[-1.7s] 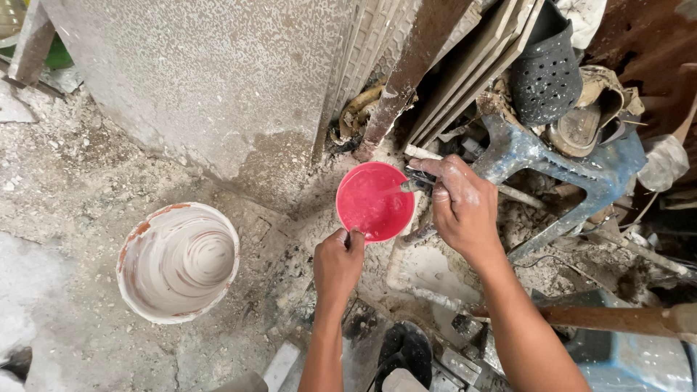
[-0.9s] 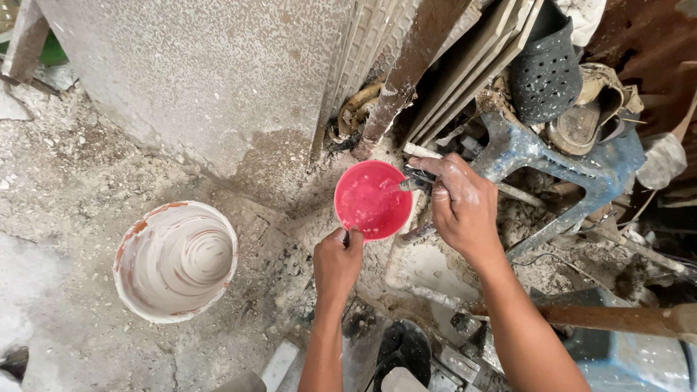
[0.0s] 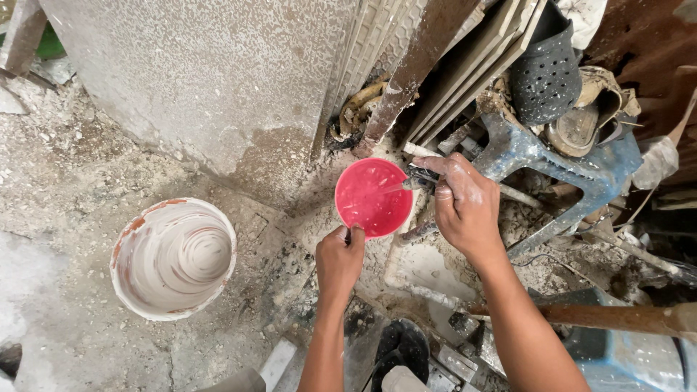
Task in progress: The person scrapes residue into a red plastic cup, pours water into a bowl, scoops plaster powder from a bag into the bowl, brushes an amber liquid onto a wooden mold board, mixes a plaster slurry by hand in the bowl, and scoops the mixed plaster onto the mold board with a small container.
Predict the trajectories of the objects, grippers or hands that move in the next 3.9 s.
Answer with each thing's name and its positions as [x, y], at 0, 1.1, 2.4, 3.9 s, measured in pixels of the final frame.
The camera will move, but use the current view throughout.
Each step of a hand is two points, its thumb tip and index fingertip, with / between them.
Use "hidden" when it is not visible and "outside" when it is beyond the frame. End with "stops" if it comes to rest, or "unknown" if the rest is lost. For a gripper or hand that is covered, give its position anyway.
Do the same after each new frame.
metal faucet lever handle: [424, 172] [423, 172] [423, 173] [428, 187]
right hand: [444, 175]/[423, 160] [447, 177]/[422, 159] [448, 176]/[422, 157] [447, 181]/[419, 177]

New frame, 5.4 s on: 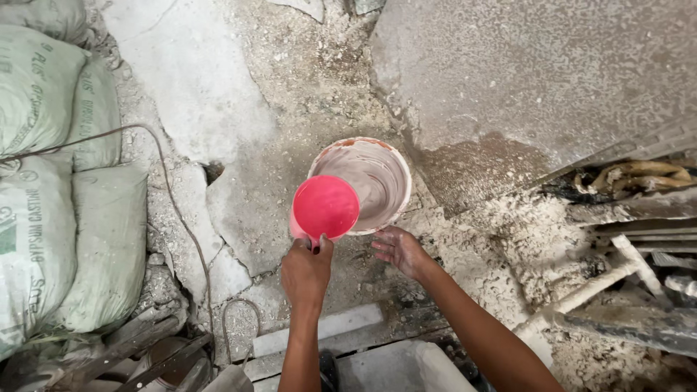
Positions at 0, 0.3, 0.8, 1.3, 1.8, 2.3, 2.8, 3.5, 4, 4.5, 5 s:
red plastic cup with handle: [325, 207] [308, 211] [295, 198] [339, 193] [564, 245] [592, 268] [590, 266] [594, 266] [592, 263] [597, 268] [595, 269]
left hand: [326, 237]/[314, 250] [313, 237]/[304, 248] [313, 230]/[302, 237] [348, 233]/[340, 221] [536, 274]/[517, 276] [558, 300]/[544, 293] [557, 297]/[539, 292] [560, 297]/[542, 294] [559, 296]/[543, 299] [561, 296]/[550, 293] [559, 298]/[549, 293]
right hand: [382, 225]/[376, 225] [383, 232]/[382, 230] [389, 241]/[387, 236] [528, 280]/[517, 245] [660, 309]/[675, 282] [676, 259]/[686, 248] outside outside stops

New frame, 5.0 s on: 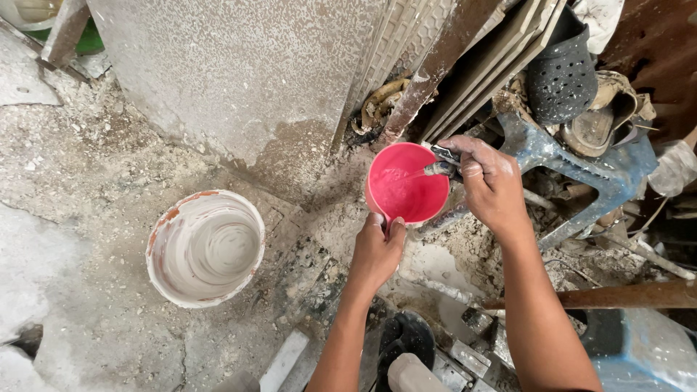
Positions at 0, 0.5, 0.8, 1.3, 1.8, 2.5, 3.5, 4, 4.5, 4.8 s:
red plastic cup with handle: [407, 184] [408, 183] [408, 184] [406, 183] [403, 183] [392, 186] [386, 190] stops
left hand: [399, 222]/[395, 223] [400, 221]/[395, 231] [399, 219]/[394, 228] [398, 218]/[392, 224] [394, 217]/[388, 230] [383, 218]/[377, 234] stops
right hand: [468, 156]/[448, 141] [470, 156]/[448, 142] [470, 155]/[449, 141] [472, 155]/[449, 141] [467, 154]/[449, 141] [468, 156]/[448, 142] [471, 158]/[447, 142] [469, 156]/[445, 141] [468, 160]/[444, 149] [468, 164]/[444, 157]

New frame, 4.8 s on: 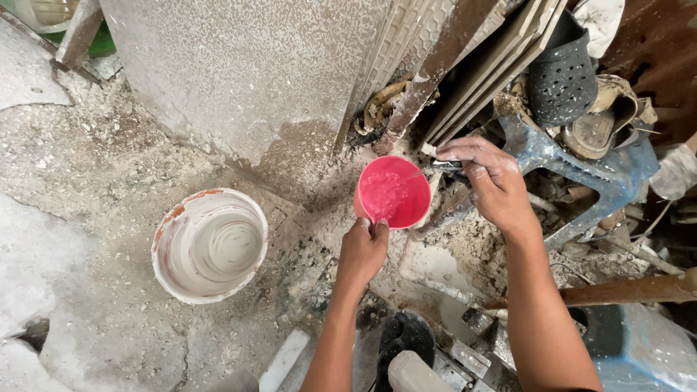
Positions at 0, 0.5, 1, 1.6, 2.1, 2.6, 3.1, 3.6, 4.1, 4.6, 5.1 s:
red plastic cup with handle: [392, 193] [391, 192] [390, 190] [301, 204] [147, 272] [136, 250] [375, 188] [398, 186] stops
metal faucet lever handle: [448, 166] [463, 186] [462, 189] hidden hidden hidden [464, 176] [453, 153] [450, 152] stops
left hand: [383, 220]/[376, 237] [382, 221]/[379, 239] [379, 221]/[373, 235] [301, 240]/[292, 245] [183, 297]/[172, 303] [186, 292]/[173, 289] [364, 227]/[357, 230] [387, 218]/[382, 228] [383, 216]/[383, 228] [382, 217]/[380, 232] [379, 219]/[378, 233]
right hand: [468, 164]/[445, 157] [471, 175]/[461, 187] [472, 181]/[461, 186] [425, 249]/[414, 249] [288, 258]/[282, 252] [323, 241]/[306, 228] [464, 196]/[464, 166] [432, 146]/[440, 129] [438, 147]/[442, 127] [457, 144]/[447, 128] [468, 152]/[444, 138]

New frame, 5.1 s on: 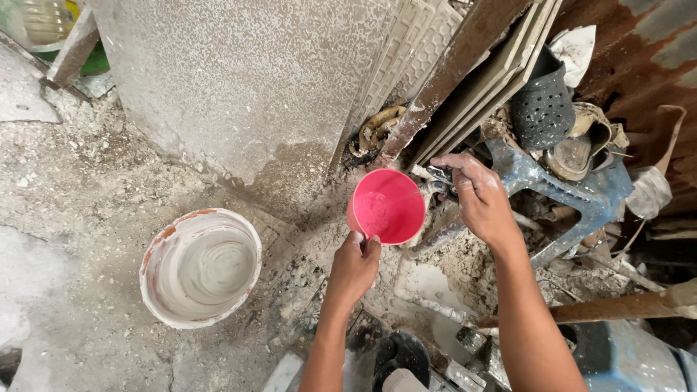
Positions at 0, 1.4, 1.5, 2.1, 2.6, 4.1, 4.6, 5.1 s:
red plastic cup with handle: [387, 207] [389, 207] [389, 207] [391, 207] [382, 206] outside outside hidden
plaster-coated bowl: [200, 268] [200, 268] [200, 268] [200, 268] [200, 268] [200, 268] [200, 268] [178, 274]
metal faucet lever handle: [439, 174] [437, 173] [437, 174] [437, 179] [460, 206] [445, 205] hidden hidden
left hand: [375, 239]/[373, 253] [374, 237]/[373, 252] [374, 236]/[372, 254] [376, 237]/[378, 252] [372, 239]/[365, 253] outside [179, 172]/[157, 152] [118, 263]/[113, 289]
right hand: [460, 175]/[437, 162] [458, 178]/[435, 165] [458, 178]/[435, 165] [456, 178]/[437, 170] [478, 202]/[461, 207] [442, 298]/[417, 296] [291, 242]/[286, 244] [175, 229]/[207, 244]

